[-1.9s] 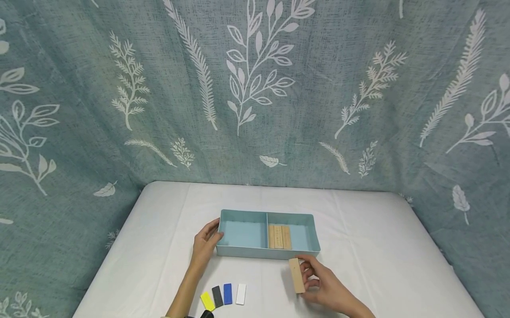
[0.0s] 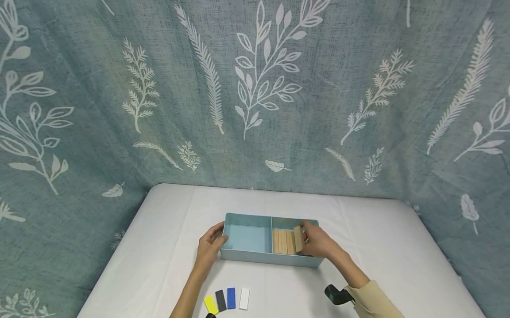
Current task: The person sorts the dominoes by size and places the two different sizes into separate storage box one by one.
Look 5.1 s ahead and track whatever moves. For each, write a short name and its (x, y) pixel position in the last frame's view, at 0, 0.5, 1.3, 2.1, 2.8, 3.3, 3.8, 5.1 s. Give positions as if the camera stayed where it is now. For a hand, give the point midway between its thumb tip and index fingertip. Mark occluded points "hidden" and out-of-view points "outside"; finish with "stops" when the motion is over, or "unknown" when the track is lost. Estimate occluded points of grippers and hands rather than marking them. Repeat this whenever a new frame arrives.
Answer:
left hand: (233, 227) (233, 227) (233, 227) (232, 227) (233, 226) (233, 226) (226, 226) (223, 251)
right hand: (306, 235) (305, 237) (308, 240) (303, 242) (309, 222) (330, 214) (332, 215) (330, 225)

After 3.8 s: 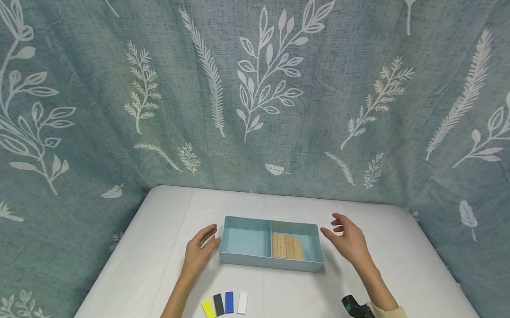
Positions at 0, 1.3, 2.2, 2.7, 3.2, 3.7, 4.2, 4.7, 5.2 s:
left hand: (225, 229) (221, 255) (218, 288) (217, 298) (219, 304) (220, 306) (220, 306) (219, 301) (220, 297)
right hand: (331, 220) (329, 230) (327, 231) (322, 233) (320, 235) (322, 236) (323, 236) (323, 236) (322, 231)

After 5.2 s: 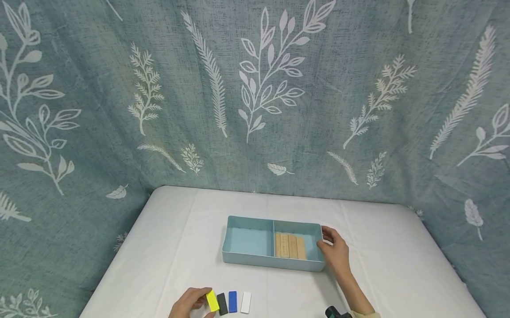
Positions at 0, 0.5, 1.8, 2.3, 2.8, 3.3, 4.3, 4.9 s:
small yellow domino: (212, 301) (216, 296) (241, 243) (254, 236) (266, 236) (269, 240) stops
left hand: (223, 297) (226, 291) (248, 241) (260, 233) (271, 233) (275, 237) stops

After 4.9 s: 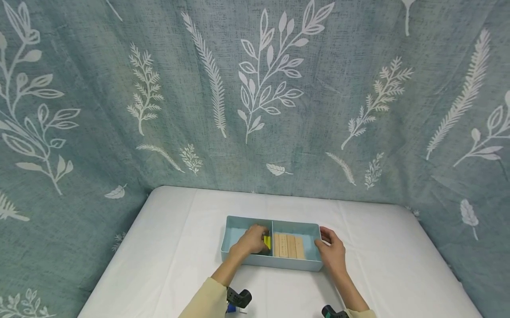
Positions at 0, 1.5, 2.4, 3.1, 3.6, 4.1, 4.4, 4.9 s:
small black domino: (220, 302) (220, 302) (220, 304) (221, 304) (220, 301) (220, 296) (221, 292) (230, 276)
left hand: (274, 237) (235, 290) (227, 301) (228, 300) (228, 299) (227, 293) (230, 289) (237, 272)

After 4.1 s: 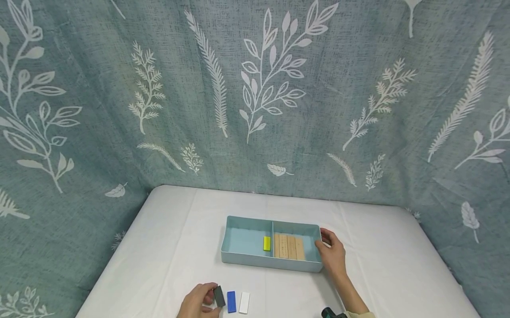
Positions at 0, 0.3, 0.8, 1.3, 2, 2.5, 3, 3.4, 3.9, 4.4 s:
small black domino: (219, 296) (221, 292) (230, 276) (240, 249) (253, 233) (260, 237) (259, 241) stops
left hand: (226, 293) (229, 290) (237, 272) (245, 247) (259, 230) (265, 234) (266, 237) (266, 237) (269, 229) (255, 261)

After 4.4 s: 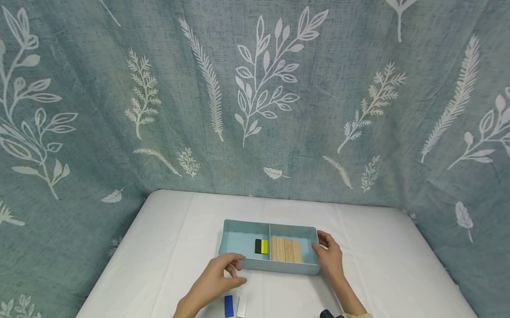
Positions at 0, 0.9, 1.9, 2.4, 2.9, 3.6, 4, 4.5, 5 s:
small blue domino: (229, 307) (229, 307) (229, 305) (229, 304) (229, 304) (230, 297) (231, 289) (236, 265) (243, 247)
left hand: (252, 265) (239, 300) (239, 301) (239, 301) (237, 301) (238, 292) (240, 283) (244, 260) (250, 243)

